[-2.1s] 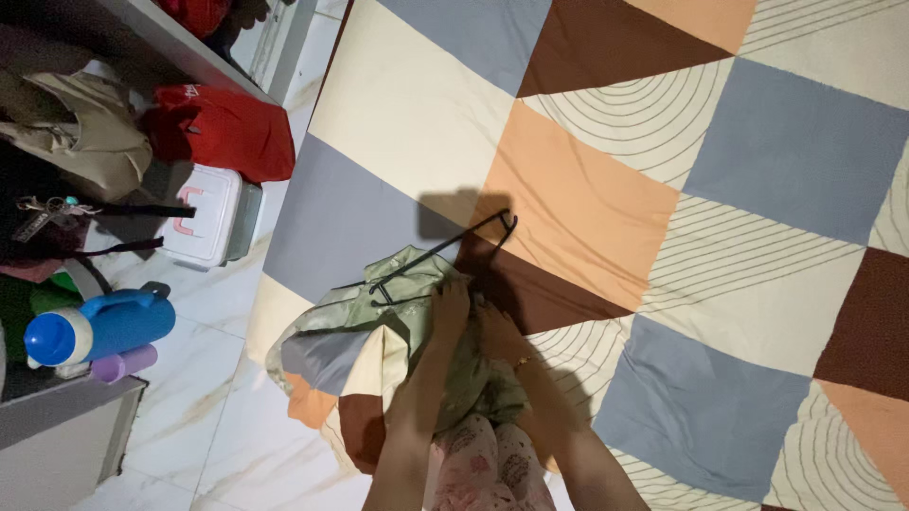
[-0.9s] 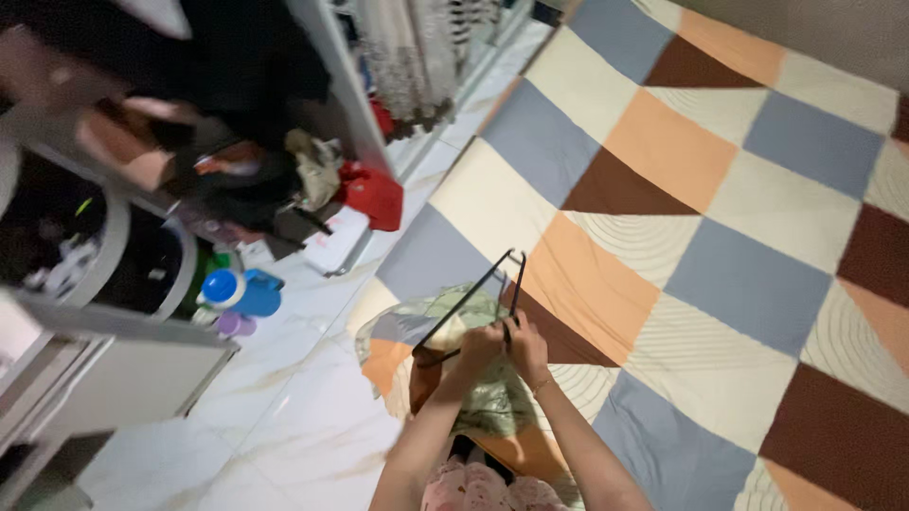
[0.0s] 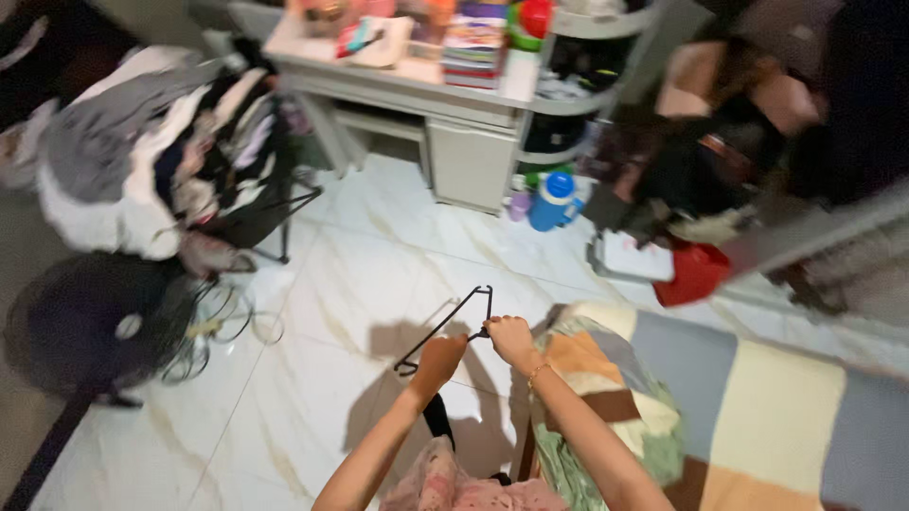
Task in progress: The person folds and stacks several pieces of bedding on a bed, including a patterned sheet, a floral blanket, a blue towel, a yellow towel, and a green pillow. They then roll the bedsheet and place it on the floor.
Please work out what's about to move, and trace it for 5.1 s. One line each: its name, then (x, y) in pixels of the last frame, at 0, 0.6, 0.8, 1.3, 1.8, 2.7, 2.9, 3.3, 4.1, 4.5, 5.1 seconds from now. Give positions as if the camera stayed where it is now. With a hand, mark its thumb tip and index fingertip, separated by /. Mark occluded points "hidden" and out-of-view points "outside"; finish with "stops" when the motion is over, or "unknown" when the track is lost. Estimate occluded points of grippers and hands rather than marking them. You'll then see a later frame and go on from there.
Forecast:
black clothes hanger: (453, 328) (293, 302) (262, 299) (219, 227) (211, 169) (66, 62) (64, 43) (58, 40) (51, 8) stops
gray garment: (97, 139) (97, 139) (97, 139) (97, 139) (97, 139) (97, 139) (97, 139) (88, 143) (108, 140) (85, 84) (59, 88)
left hand: (455, 348)/(457, 346) (344, 320)/(336, 325) (321, 318)/(314, 326) (283, 267)/(280, 274) (273, 218)/(271, 224) (145, 141)/(141, 131) (133, 134)/(123, 119) (127, 147)/(110, 137) (111, 131)/(90, 132) (37, 58)/(29, 58) outside
right hand: (494, 335)/(489, 333) (372, 300)/(348, 292) (341, 298)/(322, 289) (309, 248)/(277, 239) (284, 206)/(276, 200) (160, 123)/(146, 110) (158, 114)/(150, 104) (138, 98)/(132, 90) (145, 116)/(112, 106) (153, 135)/(132, 135) (106, 75)/(98, 67)

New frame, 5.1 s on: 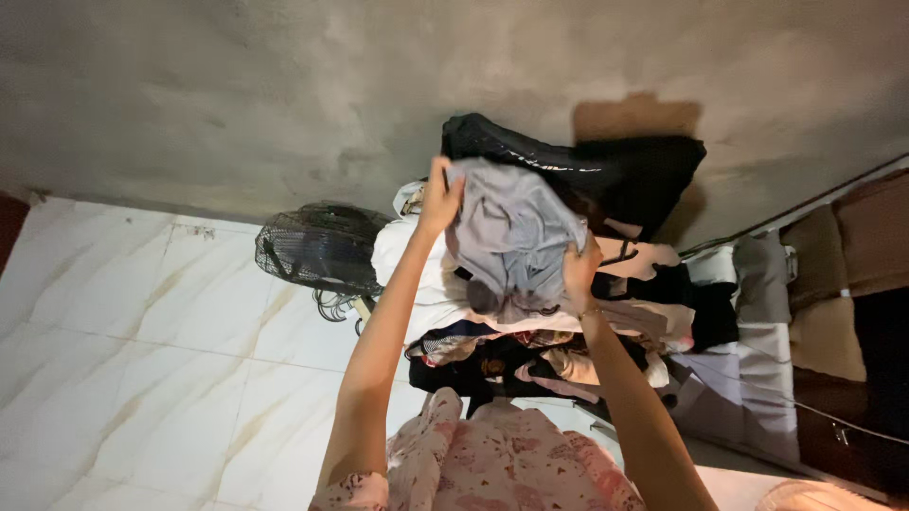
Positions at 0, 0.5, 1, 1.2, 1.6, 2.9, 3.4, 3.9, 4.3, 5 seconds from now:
left hand: (464, 178)/(456, 165) (493, 269)/(498, 226) (395, 296)/(381, 255) (343, 328)/(316, 293) (274, 426)/(216, 411) outside outside outside outside outside
right hand: (571, 240)/(579, 227) (508, 261)/(517, 227) (406, 289)/(391, 254) (355, 322)/(329, 291) (275, 422)/(230, 409) outside outside outside outside outside

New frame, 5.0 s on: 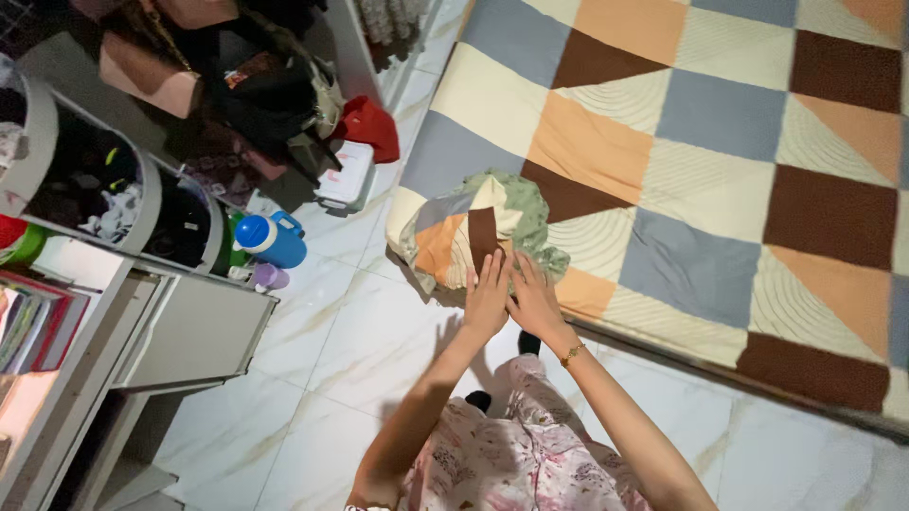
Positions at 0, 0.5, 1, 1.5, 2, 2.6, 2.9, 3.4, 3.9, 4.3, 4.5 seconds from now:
orange, brown and cream patterned pillowcase: (459, 238) (459, 238) (459, 238) (459, 238) (454, 242) (444, 257) (409, 290) (382, 379) (399, 410) (406, 405) (406, 405)
left hand: (500, 303)/(507, 258) (519, 242)/(503, 210) (506, 232)/(499, 203) (498, 242)/(495, 219) (492, 240)/(487, 226) (467, 254)/(446, 239) (412, 306)/(394, 304) (391, 407)/(370, 412) (390, 388)/(366, 395) (407, 318)/(380, 311) (424, 282)/(401, 269)
right hand: (507, 300)/(511, 263) (520, 250)/(509, 214) (515, 237)/(507, 206) (510, 244)/(490, 209) (505, 251)/(483, 214) (475, 236)/(450, 234) (421, 267)/(399, 266) (391, 353)/(355, 366) (398, 373)/(356, 381) (410, 307)/(371, 299) (435, 266)/(402, 249)

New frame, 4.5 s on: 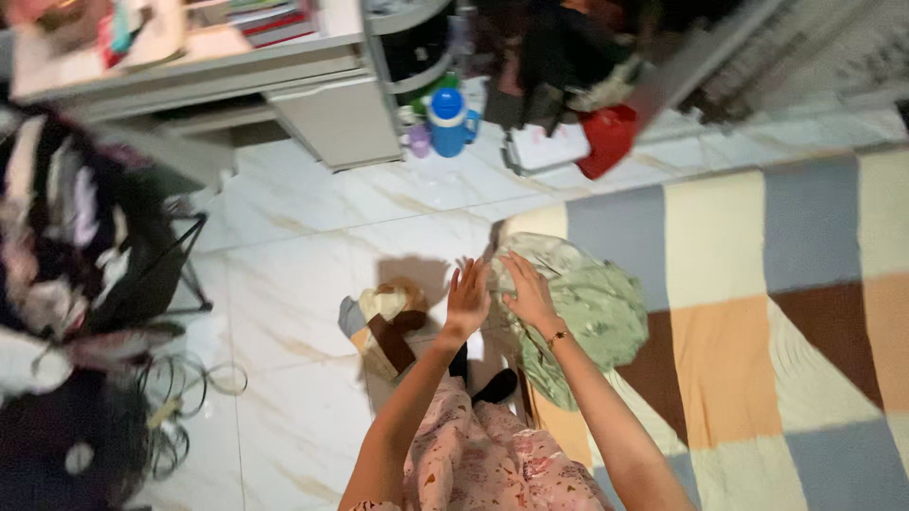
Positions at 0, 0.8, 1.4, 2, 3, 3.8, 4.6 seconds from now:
light green bedsheet: (575, 315) (575, 315) (575, 315) (562, 311) (570, 311) (492, 301) (350, 316)
left hand: (485, 292)/(485, 265) (572, 336)/(596, 324) (564, 340)/(588, 305) (546, 339)/(570, 304) (549, 318)/(551, 293) (426, 280)/(420, 254) (325, 323)/(301, 303)
right hand: (504, 296)/(502, 258) (582, 366)/(611, 341) (573, 361)/(606, 337) (553, 356)/(587, 329) (582, 323)/(593, 299) (449, 283)/(449, 250) (363, 317)/(344, 293)

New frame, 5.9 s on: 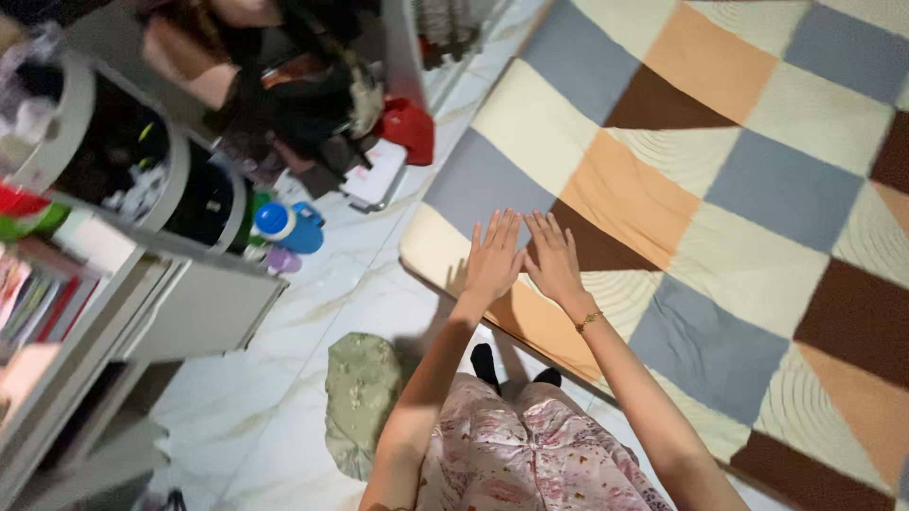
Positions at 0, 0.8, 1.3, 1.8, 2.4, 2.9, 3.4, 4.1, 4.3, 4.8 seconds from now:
left hand: (521, 252)/(515, 216) (682, 345)/(699, 309) (777, 474)/(823, 452) outside outside outside outside outside outside outside
right hand: (524, 255)/(528, 217) (681, 345)/(717, 317) (782, 478)/(840, 463) outside outside outside outside outside outside outside

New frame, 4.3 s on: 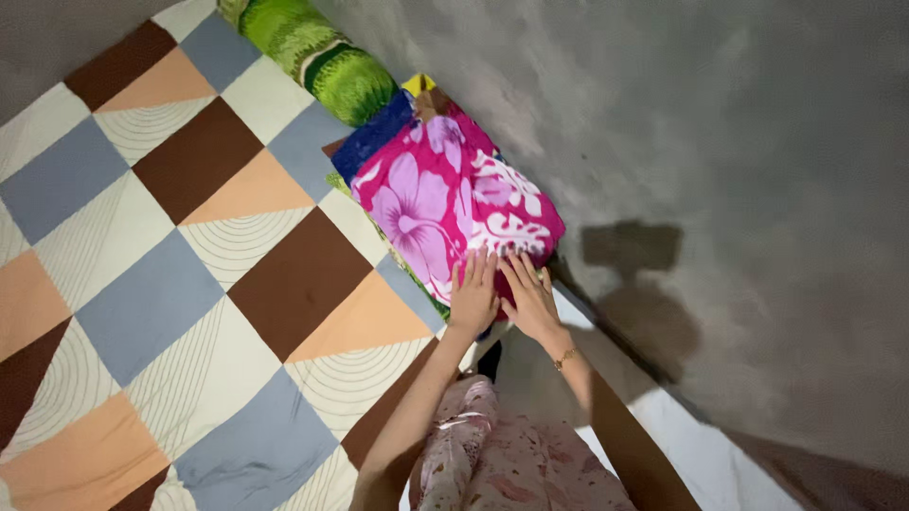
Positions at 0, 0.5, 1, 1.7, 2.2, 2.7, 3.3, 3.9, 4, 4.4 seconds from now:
pink floral blanket: (454, 210) (454, 210) (454, 210) (458, 210) (461, 203) (470, 285) outside outside outside outside
left hand: (496, 297)/(492, 251) (485, 248)/(473, 207) (492, 227)/(479, 196) (483, 196)/(480, 194) (504, 166)/(497, 165) (437, 304)/(360, 323) outside outside outside outside
right hand: (504, 301)/(501, 259) (493, 242)/(483, 203) (493, 212)/(479, 181) (502, 204)/(477, 173) (463, 226)/(455, 210) (405, 339)/(398, 330) outside outside outside outside

